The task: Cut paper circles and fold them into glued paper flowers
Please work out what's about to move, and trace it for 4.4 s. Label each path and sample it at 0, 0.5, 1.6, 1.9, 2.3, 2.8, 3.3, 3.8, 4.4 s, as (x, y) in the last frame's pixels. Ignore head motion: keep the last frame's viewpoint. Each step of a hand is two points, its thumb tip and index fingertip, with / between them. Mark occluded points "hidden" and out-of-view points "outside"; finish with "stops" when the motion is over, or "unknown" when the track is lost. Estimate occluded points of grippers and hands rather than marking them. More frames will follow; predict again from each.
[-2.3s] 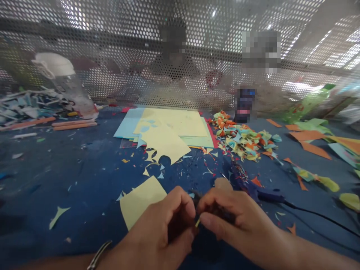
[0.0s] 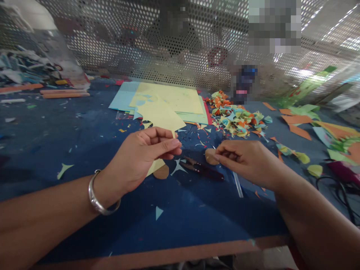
narrow yellow paper strip: (174, 136) (180, 143) (187, 158) (188, 161) (189, 159) (195, 171) (193, 176) (192, 179) (193, 183)
thin blue paintbrush: hidden (226, 159) (228, 156) (232, 146) (225, 145) (223, 146) (222, 149) (224, 149) (230, 158)
left hand: (183, 141)/(175, 140) (187, 148)/(181, 148) (193, 167)/(186, 163) (197, 170)/(188, 166) (198, 167)/(190, 163) (197, 159)/(194, 167) (197, 156)/(195, 173) (200, 164)/(194, 177) (201, 169)/(197, 181)
right hand: (215, 156)/(217, 162) (232, 170)/(243, 173) (233, 168)/(235, 170) (230, 152)/(232, 150) (221, 145)/(225, 147) (213, 147)/(218, 149) (213, 150)/(217, 152) (214, 152)/(219, 152) (213, 155)/(216, 166)

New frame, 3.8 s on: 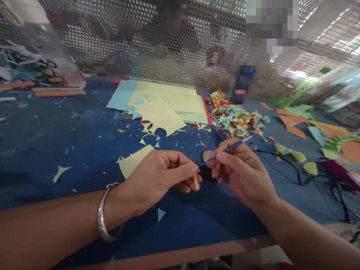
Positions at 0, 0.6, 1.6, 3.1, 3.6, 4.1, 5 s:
narrow yellow paper strip: (196, 181) (196, 184) (193, 187) (195, 179) (196, 181) (190, 182) (195, 172)
thin blue paintbrush: (227, 150) (233, 159) (231, 161) (234, 162) (233, 161) (233, 161) (232, 151)
left hand: (204, 165)/(198, 178) (204, 170)/(201, 182) (204, 178)/(196, 184) (201, 173)/(196, 173) (201, 172)/(195, 172) (198, 171)/(195, 181) (197, 167)/(194, 172)
right hand: (218, 153)/(222, 153) (217, 156)/(219, 167) (213, 161)/(219, 180) (215, 160)/(218, 176) (215, 158)/(219, 176) (215, 157)/(218, 175) (192, 182)/(202, 190)

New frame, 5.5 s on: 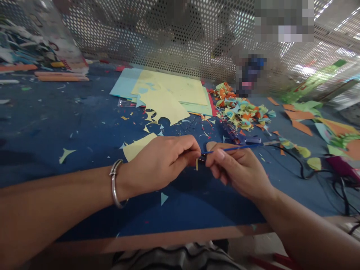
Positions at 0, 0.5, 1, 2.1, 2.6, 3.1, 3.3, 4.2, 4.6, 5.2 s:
narrow yellow paper strip: (197, 164) (196, 176) (196, 180) (196, 175) (196, 174) hidden hidden (198, 172) (195, 163) (192, 149)
thin blue paintbrush: (239, 148) (241, 157) (240, 162) (244, 170) (246, 172) (244, 173) (243, 172) (243, 170) (245, 168) (255, 161)
left hand: (199, 153)/(197, 160) (208, 169)/(197, 172) (207, 172)/(198, 176) (202, 170)/(199, 167) (202, 170)/(201, 165) (200, 171)/(198, 164) (200, 170)/(198, 164) (203, 170)/(201, 164) (204, 172)/(202, 164) (200, 155)/(193, 149)
right hand: (210, 150)/(208, 168) (206, 158)/(210, 174) (205, 166)/(210, 176) (205, 164)/(210, 175) (204, 167)/(212, 176) (204, 169)/(214, 178) (202, 169)/(213, 177) (206, 165)/(213, 174) (207, 162)/(216, 173) (220, 150)/(226, 163)

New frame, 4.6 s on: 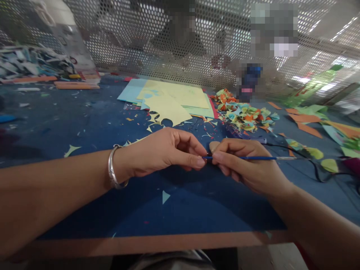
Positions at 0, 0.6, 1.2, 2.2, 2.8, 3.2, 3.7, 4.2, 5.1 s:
narrow yellow paper strip: (199, 156) (195, 143) (196, 146) stops
thin blue paintbrush: (251, 158) (262, 150) (257, 153) (255, 154) (254, 153) (255, 153) (254, 155) stops
left hand: (208, 164)/(206, 157) (203, 147)/(196, 143) (204, 149)/(198, 144) (205, 152)/(200, 145) (204, 152)/(199, 146) (205, 152)/(199, 146) (204, 153)/(199, 146) (204, 154)/(200, 145) (203, 150)/(199, 140)
right hand: (210, 154)/(220, 167) (224, 142)/(231, 157) (220, 145)/(227, 159) (219, 146)/(225, 160) (218, 146)/(225, 160) (217, 147)/(224, 160) (217, 148)/(223, 160) (216, 148)/(224, 162) (216, 149)/(227, 165)

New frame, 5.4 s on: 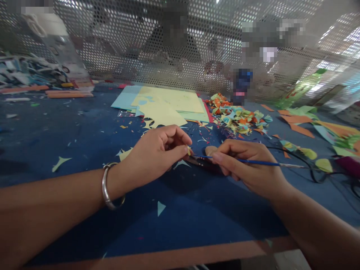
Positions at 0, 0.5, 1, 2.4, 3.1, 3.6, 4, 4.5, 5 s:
narrow yellow paper strip: (188, 150) (185, 149) (190, 179) stops
thin blue paintbrush: (250, 162) (257, 157) (261, 153) (228, 167) stops
yellow paper sheet with circular cutouts: (163, 116) (163, 116) (163, 116) (163, 110) (166, 112) (174, 85) (175, 114) (164, 103) (170, 116)
brown cardboard circle template: (211, 152) (211, 152) (211, 152) (211, 152) (211, 152) (211, 152) (211, 152) (213, 153) (208, 138)
left hand: (192, 149)/(190, 148) (191, 151)/(187, 149) (184, 161)/(192, 158) (156, 122)/(150, 111) (156, 123)/(157, 120) unknown
right hand: (211, 154)/(221, 168) (216, 147)/(224, 161) (220, 141)/(228, 155) (222, 136)/(220, 141) (173, 115)/(178, 115) (197, 99)/(207, 102) (193, 118)/(199, 120) (214, 155)/(210, 152) (213, 149)/(204, 129)

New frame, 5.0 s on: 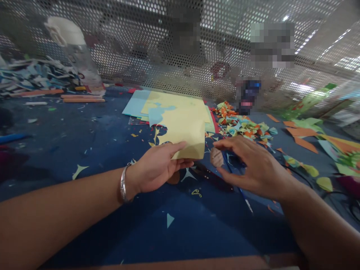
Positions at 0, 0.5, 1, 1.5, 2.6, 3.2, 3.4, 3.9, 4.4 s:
yellow paper sheet with circular cutouts: (183, 135) (185, 141) (184, 143) (182, 146) (181, 146) (181, 145) (181, 145) (187, 137) (180, 134)
brown cardboard circle template: (217, 157) (206, 157) (203, 159) (201, 163) (204, 157) (199, 159) (199, 159) (200, 163) (191, 155)
left hand: (188, 142)/(196, 143) (191, 151)/(207, 148) (208, 163)/(211, 160) (208, 165)/(211, 162) (202, 154)/(208, 155) (206, 157)/(207, 159) (206, 158)/(206, 159) (206, 162)/(189, 183) (198, 152)/(184, 157)
right hand: (220, 166)/(213, 147) (210, 166)/(205, 146) (207, 169)/(203, 149) (204, 172)/(201, 152) (208, 168)/(208, 150) (205, 170)/(202, 151) (204, 171)/(202, 151) (210, 158)/(214, 140) (239, 148)/(238, 147)

